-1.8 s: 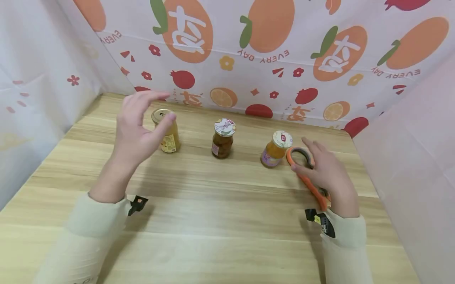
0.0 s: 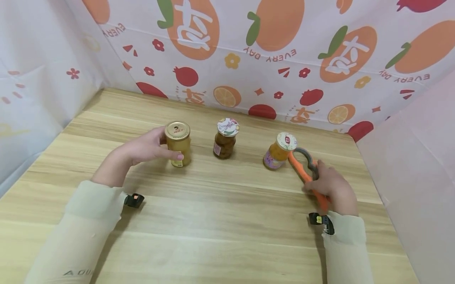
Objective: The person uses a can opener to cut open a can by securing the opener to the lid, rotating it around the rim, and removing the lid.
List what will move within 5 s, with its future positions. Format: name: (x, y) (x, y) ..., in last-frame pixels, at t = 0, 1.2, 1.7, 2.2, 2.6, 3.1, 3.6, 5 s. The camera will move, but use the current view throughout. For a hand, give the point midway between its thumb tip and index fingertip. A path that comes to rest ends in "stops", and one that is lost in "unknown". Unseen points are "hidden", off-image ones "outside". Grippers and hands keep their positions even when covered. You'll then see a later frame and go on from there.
glass jar of yellow fruit: (180, 148) (204, 171) (210, 176) (218, 183) (223, 186) (224, 187) (227, 192) hidden
gold metal jar lid: (177, 130) (205, 155) (212, 161) (220, 168) (225, 172) (227, 171) (231, 173) (237, 177)
orange and gray jar opener: (308, 174) (312, 129) (294, 135) (269, 142) (254, 150) (239, 163) (229, 171) (227, 176)
left hand: (171, 145) (198, 166) (204, 174) (211, 182) (216, 186) (219, 185) (228, 185) (236, 189)
right hand: (300, 175) (308, 140) (291, 145) (269, 153) (256, 160) (242, 172) (233, 178) (237, 183)

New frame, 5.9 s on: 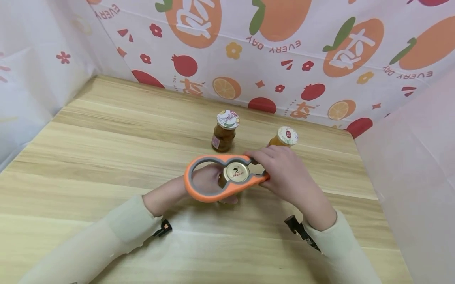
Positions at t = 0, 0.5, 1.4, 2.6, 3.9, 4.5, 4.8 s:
glass jar of yellow fruit: (226, 181) (226, 181) (226, 181) (221, 176) (193, 142) (180, 129) (176, 126)
gold metal jar lid: (237, 172) (237, 171) (238, 170) (247, 167) (243, 170) stops
orange and gray jar opener: (225, 176) (225, 180) (227, 179) (235, 174) (232, 177) stops
right hand: (235, 169) (234, 161) (235, 157) (244, 154) (241, 159) stops

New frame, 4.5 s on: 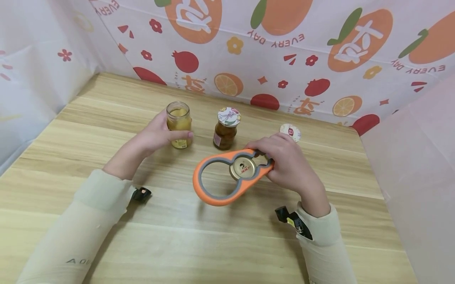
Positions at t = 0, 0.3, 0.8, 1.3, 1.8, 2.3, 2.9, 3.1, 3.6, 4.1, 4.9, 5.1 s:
glass jar of yellow fruit: (179, 125) (175, 122) (167, 118) (166, 118) stops
gold metal jar lid: (243, 168) (242, 168) (242, 168) (242, 169) (242, 168) (245, 165) (244, 163) (242, 164) (239, 166) (237, 165) (231, 160) (225, 159)
orange and gray jar opener: (232, 175) (231, 175) (231, 176) (230, 177) (230, 176) (233, 172) (231, 170) (230, 172) (226, 174) (225, 174) (232, 166) (234, 165)
left hand: (178, 123) (174, 118) (165, 113) (164, 111) (150, 95) (181, 107) (216, 155) (217, 158) (219, 161) (218, 161) (215, 153) (213, 149)

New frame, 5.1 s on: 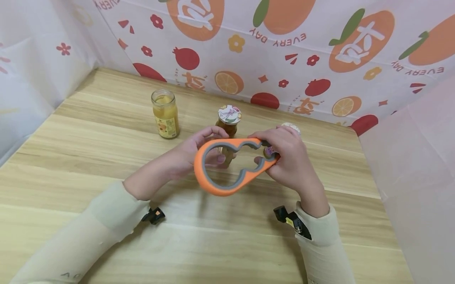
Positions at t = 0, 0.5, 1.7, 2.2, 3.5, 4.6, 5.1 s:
gold metal jar lid: (226, 157) (213, 149) (182, 141) (181, 139) (167, 150) (167, 152) (163, 152)
left hand: (213, 147) (208, 148) (178, 145) (176, 145) (155, 153) (156, 152) (196, 143)

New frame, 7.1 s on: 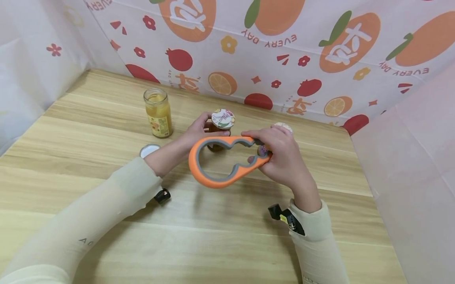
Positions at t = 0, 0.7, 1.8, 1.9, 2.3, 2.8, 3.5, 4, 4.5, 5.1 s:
orange and gray jar opener: (228, 159) (225, 161) (219, 166) (218, 166) (218, 166) (217, 165) (220, 163) (220, 162) (221, 166) (220, 167)
glass jar of dark preserves: (218, 133) (219, 151) (214, 169) (214, 171) (215, 172) (215, 171) hidden hidden (215, 172) (215, 172)
white floral-patterned jar lid: (223, 118) (224, 131) (226, 160) (226, 163) stops
left hand: (212, 125) (212, 140) unknown
right hand: (237, 147) (234, 148) (225, 152) (225, 153) (230, 149) (227, 151) (230, 163) (230, 167) (229, 162) (228, 162)

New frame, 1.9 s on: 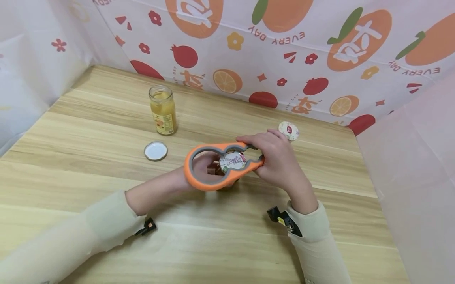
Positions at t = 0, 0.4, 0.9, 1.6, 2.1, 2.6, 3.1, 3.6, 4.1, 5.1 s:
orange and gray jar opener: (223, 165) (223, 164) (222, 164) (226, 161) (226, 161) (226, 165) (226, 166) (226, 166) (228, 166) (246, 151)
glass jar of dark preserves: (220, 170) (221, 172) (221, 171) hidden hidden (221, 171) (221, 171) (221, 172) (223, 172) (232, 166)
white floral-patterned jar lid: (232, 162) (233, 161) (233, 161) (234, 162) (234, 162) (235, 163) (235, 162) (235, 162) (237, 162) (255, 150)
left hand: (226, 159) (230, 166) (230, 166) (232, 169) (234, 170) (234, 170) (233, 173) (234, 173) (236, 169) (241, 165)
right hand: (231, 152) (236, 148) (233, 149) (235, 162) (235, 166) (235, 161) (234, 161) (233, 161) (237, 156) (249, 150)

